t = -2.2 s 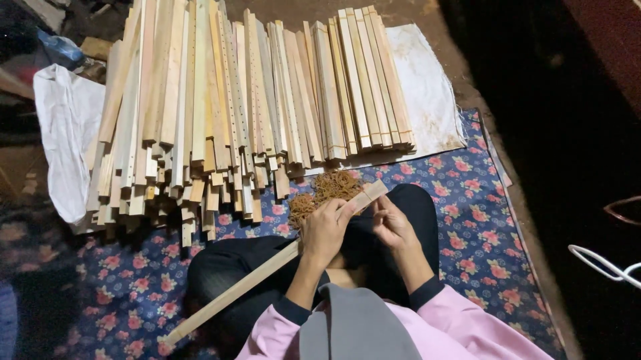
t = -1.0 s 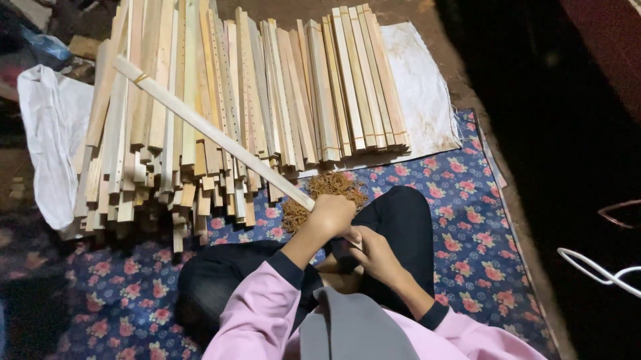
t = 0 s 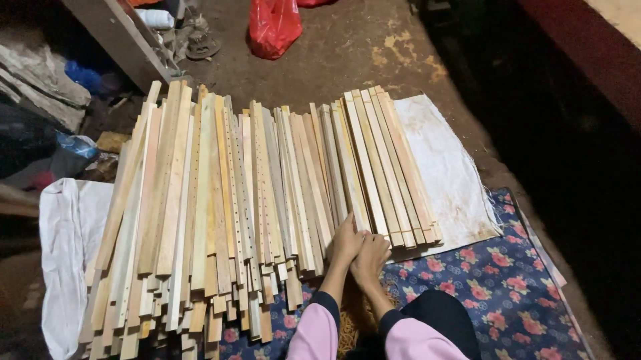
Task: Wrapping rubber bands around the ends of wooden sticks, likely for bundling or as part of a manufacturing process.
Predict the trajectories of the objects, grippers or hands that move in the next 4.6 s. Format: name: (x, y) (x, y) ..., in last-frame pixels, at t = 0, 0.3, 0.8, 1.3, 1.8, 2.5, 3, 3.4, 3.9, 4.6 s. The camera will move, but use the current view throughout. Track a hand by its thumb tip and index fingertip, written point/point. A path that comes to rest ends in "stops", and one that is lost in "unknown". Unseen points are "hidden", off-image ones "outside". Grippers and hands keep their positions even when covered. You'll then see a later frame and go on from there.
pale wooden stick bundle: (344, 172) (336, 172) (341, 201) stops
pinkish wooden stick pair: hidden hidden (242, 187) (226, 190) (220, 220) (223, 249) (239, 244) (247, 280) (266, 306) (280, 354)
left hand: (365, 233)/(351, 214) (358, 233)/(353, 228) (306, 298)/(300, 285) (254, 330)/(254, 320) (257, 314)/(258, 303) (244, 305)/(246, 298) (251, 316)/(254, 308) (270, 333)/(272, 324) (291, 340)/(296, 340) outside
right hand: (357, 244)/(363, 237) (356, 238)/(360, 232) (307, 298)/(302, 289) (248, 269)/(250, 250) (243, 269)/(244, 256) (267, 288)/(270, 279) (266, 260)/(277, 247) (287, 328)/(293, 320) outside (310, 337)/(302, 321)

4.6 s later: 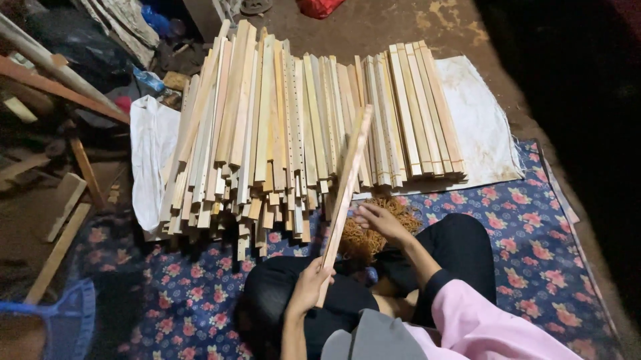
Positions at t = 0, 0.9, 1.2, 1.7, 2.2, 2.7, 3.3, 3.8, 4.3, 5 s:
pinkish wooden stick pair: (344, 205) (337, 258) (338, 253) (338, 250) (336, 253) (335, 255) (344, 241) (347, 232) (338, 240) (333, 252)
brown rubber band: hidden hidden hidden hidden hidden hidden (405, 200) (409, 197) (397, 220) (403, 216)
left hand: (328, 270)/(331, 261) (366, 251)/(359, 231) (367, 253)/(362, 232) (369, 252)/(362, 236) (367, 250)/(364, 235) (403, 226)/(389, 218) (406, 217)/(396, 229) (404, 212)/(395, 225) (396, 209)/(394, 219) (395, 220)/(394, 229)
right hand: (362, 208)/(353, 204) (376, 225)/(374, 228) (406, 210)/(407, 208) (430, 205)/(421, 197) (425, 203)/(416, 205) (425, 209)/(415, 210) (401, 200)/(403, 197) (406, 199)/(410, 196) (392, 221)/(396, 221) (404, 220)/(402, 207)

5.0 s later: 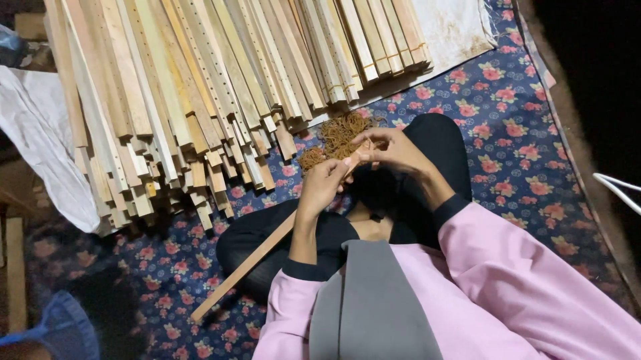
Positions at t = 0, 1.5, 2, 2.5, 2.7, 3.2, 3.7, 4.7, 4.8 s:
pinkish wooden stick pair: (282, 231) (210, 242) (180, 177) (214, 136) (244, 132) (303, 212) (305, 214) (285, 217) (285, 220)
brown rubber band: (359, 153) (364, 206) (350, 218) (333, 235) (305, 261) (223, 316) (229, 309) (211, 305) (217, 308)
left hand: (349, 165)/(351, 172) (355, 206)/(344, 217) (355, 204)/(346, 203) (270, 179)/(275, 164) (272, 189)/(276, 182) (297, 235)/(281, 229) (299, 238)/(285, 230) (336, 154)/(335, 166) (331, 160)/(329, 171)
right hand: (361, 159)/(356, 142) (374, 216)/(363, 200) (363, 232)/(359, 227) (346, 250)/(332, 240) (345, 237)/(328, 211) (399, 111)/(390, 98) (385, 124)/(384, 116) (383, 108)/(382, 106) (380, 118)/(378, 114)

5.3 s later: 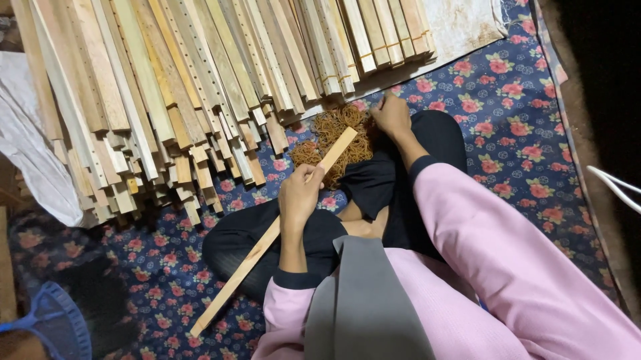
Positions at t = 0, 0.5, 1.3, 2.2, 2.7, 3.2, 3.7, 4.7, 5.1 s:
pinkish wooden stick pair: (273, 232) (274, 236) (269, 237) (238, 254) (201, 221) (205, 119) outside outside outside
brown rubber band: (201, 324) (186, 343) outside outside outside (10, 55) outside outside outside
brown rubber band: (375, 112) (364, 124) (366, 175) (361, 183) (365, 195) hidden hidden (335, 48) (327, 66)
left hand: (323, 170)/(322, 179) (327, 173)/(324, 181) (304, 177)/(309, 179) (332, 205)/(327, 205) (335, 205)/(325, 204) (358, 171)/(346, 171) (348, 59)/(328, 37) (312, 74)/(305, 66) (258, 160)/(258, 154)
right hand: (378, 109)/(381, 109) (370, 131)/(364, 107) (402, 186)/(386, 155) (375, 194)/(361, 175) (366, 211)/(355, 193) (357, 191)/(354, 179) (343, 65)/(345, 55) (317, 65)/(319, 51) (250, 130)/(248, 126)

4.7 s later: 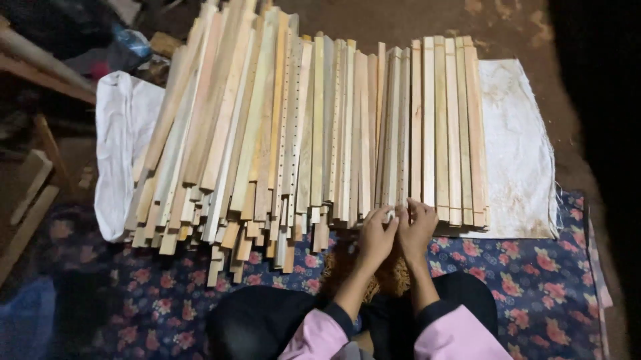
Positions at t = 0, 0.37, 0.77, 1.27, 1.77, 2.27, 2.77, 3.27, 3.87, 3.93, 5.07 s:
pinkish wooden stick pair: (416, 125) (394, 147) stops
yellowish wooden stick pair: (317, 120) (317, 120) (317, 120) (319, 126) (309, 174) (283, 213) (287, 218) (287, 226) (280, 244) (287, 244) (296, 289)
brown rubber band: (416, 50) (354, 91) (354, 91) (354, 91) (354, 91) hidden hidden hidden hidden hidden hidden
brown rubber band: (416, 200) (403, 210) stops
left hand: (397, 220)/(392, 210) (319, 271)/(320, 264) (284, 306)/(288, 296) (289, 303)/(295, 293) (283, 270)/(287, 254) (263, 298)/(266, 282) (254, 306)/(262, 291) (256, 325)/(262, 309) (269, 351)/(262, 330) outside/(260, 338) outside/(237, 356)
right hand: (400, 211)/(405, 202) (323, 241)/(322, 237) (305, 214)/(317, 209) (295, 212)/(309, 208) (281, 317)/(278, 308) (284, 214)/(290, 213) (296, 229)/(298, 239) outside outside (270, 359)/outside (314, 274)/(321, 258)

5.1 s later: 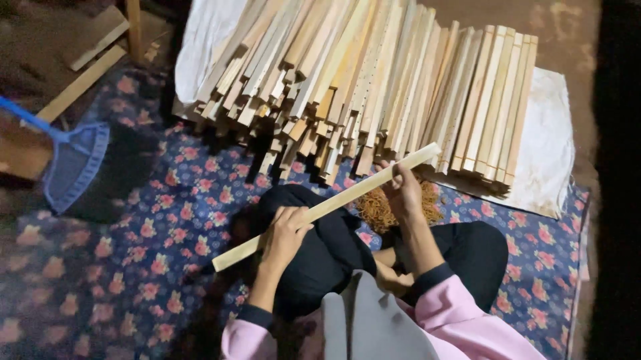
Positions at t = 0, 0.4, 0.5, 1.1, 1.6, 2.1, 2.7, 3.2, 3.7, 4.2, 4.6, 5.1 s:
yellowish wooden stick pair: (329, 206) (334, 205) (335, 206) (335, 207) (333, 209) (326, 211) (321, 208) (320, 225) (328, 223) (337, 224) (336, 229) (330, 230)
left hand: (314, 228)/(309, 211) (312, 232)/(307, 216) (313, 233)/(308, 218) (313, 234)/(309, 217) (311, 235)/(306, 219) (311, 229)/(306, 216) (305, 227)/(305, 212) (403, 220)/(401, 201) (429, 212)/(412, 218) (435, 213)/(418, 219) (436, 217)/(418, 222) (431, 216)/(420, 222)
right hand: (395, 167)/(398, 160) (411, 156)/(438, 153) (416, 157)/(440, 151) (419, 159)/(440, 153) (416, 160)/(442, 150) (422, 161)/(436, 158) (430, 162)/(431, 164) (437, 217)/(437, 217) (453, 195)/(448, 197) (452, 197)/(455, 192) (457, 219)/(459, 203) (434, 224)/(435, 212)

